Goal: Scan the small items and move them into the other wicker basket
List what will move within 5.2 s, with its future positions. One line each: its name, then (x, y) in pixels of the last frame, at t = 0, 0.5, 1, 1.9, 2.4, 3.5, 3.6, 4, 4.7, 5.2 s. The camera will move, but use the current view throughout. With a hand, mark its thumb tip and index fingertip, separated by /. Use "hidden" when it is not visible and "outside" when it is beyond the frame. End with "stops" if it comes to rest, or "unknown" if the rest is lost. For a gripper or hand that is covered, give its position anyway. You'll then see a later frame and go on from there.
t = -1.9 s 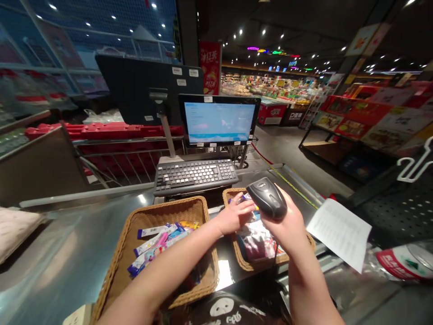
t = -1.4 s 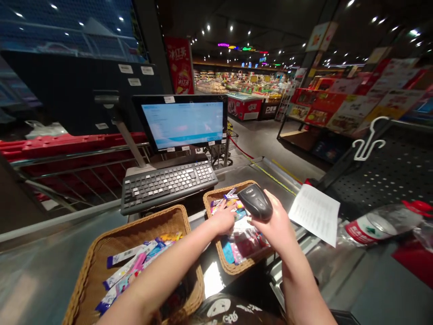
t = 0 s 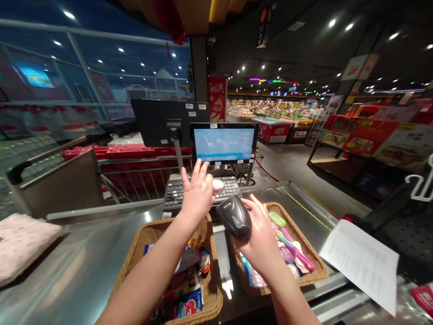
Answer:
black handheld barcode scanner: (234, 217) (212, 227) (207, 232) (210, 230) (208, 229) (300, 220) (303, 222) (300, 219) (303, 215) (274, 210)
egg-shaped candy with white back: (217, 186) (197, 192) (192, 195) (190, 202) (184, 239) (177, 238) stops
flat pink candy packet: hidden hidden hidden hidden hidden hidden hidden hidden (262, 215) (234, 180)
left hand: (210, 193)/(214, 182) (189, 199)/(193, 187) (187, 203)/(187, 194) (190, 210)/(185, 202) (181, 243)/(180, 236) (256, 267)/(260, 262) (257, 271)/(263, 265) (259, 269)/(261, 266) (250, 213)/(250, 219) (221, 184)/(221, 190)
right hand: (239, 233)/(235, 213) (219, 242)/(210, 220) (214, 248)/(203, 226) (216, 246)/(206, 227) (213, 245)/(206, 228) (292, 233)/(298, 212) (295, 234)/(301, 213) (295, 231)/(299, 212) (293, 227)/(306, 206) (270, 223)/(275, 200)

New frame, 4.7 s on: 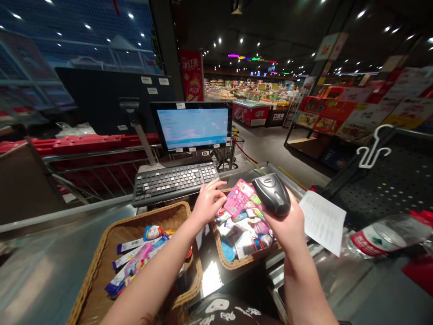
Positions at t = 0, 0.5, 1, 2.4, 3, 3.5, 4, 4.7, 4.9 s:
black handheld barcode scanner: (272, 194) (243, 193) (190, 205) (180, 221) (226, 209) (264, 204) (264, 199) (242, 183) (216, 185)
flat pink candy packet: (238, 198) (206, 166) (166, 162) (162, 231) (166, 234) stops
red and white flat packet: hidden hidden hidden hidden hidden hidden hidden (213, 187) (187, 180)
left hand: (225, 198)/(225, 204) (189, 172)/(190, 178) (143, 173)/(148, 179) (143, 234)/(148, 239) (193, 231)/(194, 222) (235, 242)/(244, 235) (241, 237)/(242, 236) (197, 182)/(199, 188) (174, 178)/(177, 183)
right hand: (262, 206)/(275, 184) (240, 206)/(244, 183) (196, 220)/(190, 200) (183, 237)/(178, 223) (227, 224)/(225, 202) (261, 216)/(264, 196) (261, 212)/(265, 192) (241, 196)/(243, 177) (219, 200)/(214, 179)

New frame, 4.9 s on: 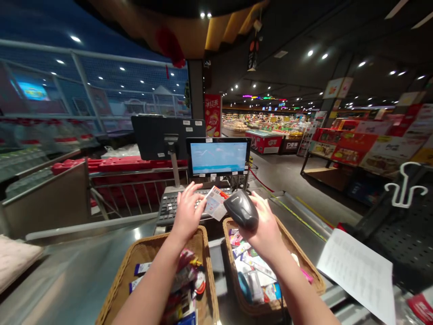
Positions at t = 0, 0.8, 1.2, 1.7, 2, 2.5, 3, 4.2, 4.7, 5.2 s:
black handheld barcode scanner: (241, 209) (203, 220) (197, 223) (189, 235) (208, 231) (269, 214) (289, 219) (284, 218) (249, 217) (224, 228)
red and white flat packet: (216, 203) (183, 213) (174, 234) (166, 274) (173, 276) (168, 273) stops
long yellow candy tube: hidden hidden hidden hidden hidden hidden hidden (240, 204) (207, 195) (187, 201)
left hand: (204, 200)/(205, 204) (174, 210)/(176, 214) (162, 232)/(164, 237) (155, 263)/(161, 260) (167, 268)/(166, 266) (247, 237)/(245, 232) (251, 232)/(252, 232) (228, 207)/(228, 204) (191, 202)/(191, 196) (166, 211)/(168, 204)
right hand: (243, 224)/(239, 204) (208, 235)/(201, 217) (201, 239)/(197, 222) (192, 251)/(190, 234) (209, 247)/(208, 228) (266, 227)/(270, 209) (285, 229)/(289, 214) (280, 229)/(285, 211) (252, 231)/(247, 206) (229, 242)/(221, 220)

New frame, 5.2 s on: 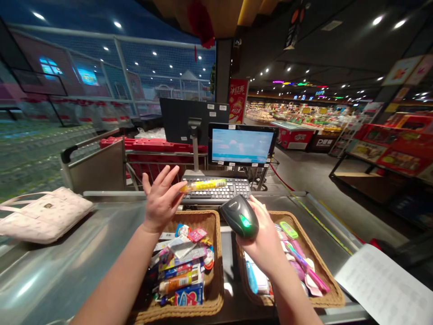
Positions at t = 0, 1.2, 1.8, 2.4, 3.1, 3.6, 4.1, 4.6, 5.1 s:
black handheld barcode scanner: (239, 217) (197, 239) (244, 227) (313, 232) (322, 235) (313, 229) (267, 211) (223, 217) (219, 219)
long yellow candy tube: (204, 185) (164, 246) stops
small pink striped box: hidden hidden hidden hidden (279, 229) (275, 197) (241, 183) (207, 183) (197, 193)
left hand: (184, 191)/(187, 185) (150, 256)/(153, 254) (207, 233)/(204, 223) (279, 243)/(277, 228) (270, 228)/(270, 226) (261, 197)/(262, 192) (228, 185)/(230, 179) (194, 187)/(198, 179) (186, 198)/(189, 190)
right hand: (243, 232)/(236, 209) (202, 254)/(196, 241) (245, 243)/(242, 221) (305, 241)/(315, 224) (314, 243)/(324, 229) (306, 239)/(316, 220) (266, 223)/(267, 201) (226, 233)/(221, 211) (222, 235)/(216, 214)

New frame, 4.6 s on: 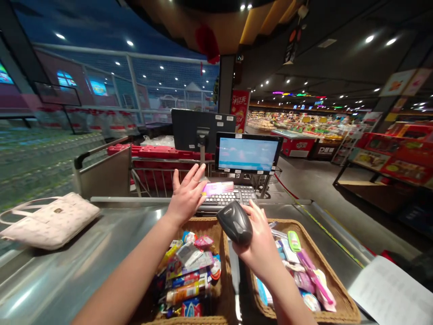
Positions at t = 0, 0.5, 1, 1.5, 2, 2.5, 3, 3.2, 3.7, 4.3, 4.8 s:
black handheld barcode scanner: (235, 222) (231, 225) (231, 233) (228, 255) (297, 238) (339, 247) (335, 244) (336, 244) (309, 229) (263, 229) (249, 231)
small pink striped box: (219, 189) (209, 198) (204, 245) (203, 286) hidden hidden hidden hidden (205, 296) stops
pink and white candy pack: hidden hidden hidden hidden hidden hidden hidden hidden (273, 223) (248, 194) (231, 193)
left hand: (206, 192)/(209, 185) (197, 203)/(200, 196) (191, 245)/(196, 239) (198, 287)/(201, 282) (265, 257)/(264, 243) (302, 270)/(290, 263) (295, 272)/(287, 261) (289, 265)/(286, 252) (266, 226)/(264, 216) (241, 200)/(237, 188) (224, 199)/(221, 188)
right hand: (238, 238)/(232, 216) (234, 240)/(228, 219) (235, 248)/(229, 230) (237, 272)/(225, 250) (295, 253)/(297, 228) (334, 257)/(337, 238) (329, 254)/(333, 235) (329, 252)/(335, 235) (306, 240)/(311, 219) (267, 243)/(261, 221) (253, 245)/(246, 223)

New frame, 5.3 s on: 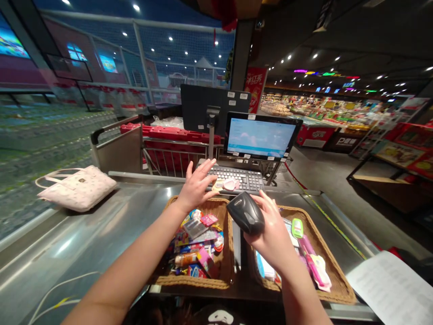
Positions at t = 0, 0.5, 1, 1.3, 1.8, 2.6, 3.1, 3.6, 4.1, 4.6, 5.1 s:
black handheld barcode scanner: (246, 213) (233, 214) (229, 223) (241, 221) (316, 222) (345, 235) (353, 238) (321, 227) (274, 215) (260, 211) (240, 207)
pink and white candy pack: (227, 184) (213, 221) hidden hidden hidden hidden hidden hidden hidden hidden hidden
white and blue stick packet: hidden hidden hidden hidden hidden hidden (273, 215) (285, 198) (251, 175) (236, 176) (212, 205)
left hand: (218, 190)/(217, 180) (207, 225)/(209, 216) (207, 248)/(215, 239) (220, 241)/(234, 224) (271, 246)/(277, 241) (277, 242)/(281, 244) (284, 240)/(283, 240) (270, 199)/(268, 196) (235, 179)/(238, 175) (222, 180)/(224, 176) (204, 207)/(204, 205)
right hand: (251, 228)/(243, 206) (237, 229)/(230, 213) (235, 238)/(227, 224) (247, 237)/(238, 219) (314, 237)/(317, 214) (341, 251)/(345, 228) (346, 250)/(352, 231) (322, 244)/(323, 218) (279, 233)/(272, 208) (265, 228)/(256, 207) (243, 223)/(237, 206)

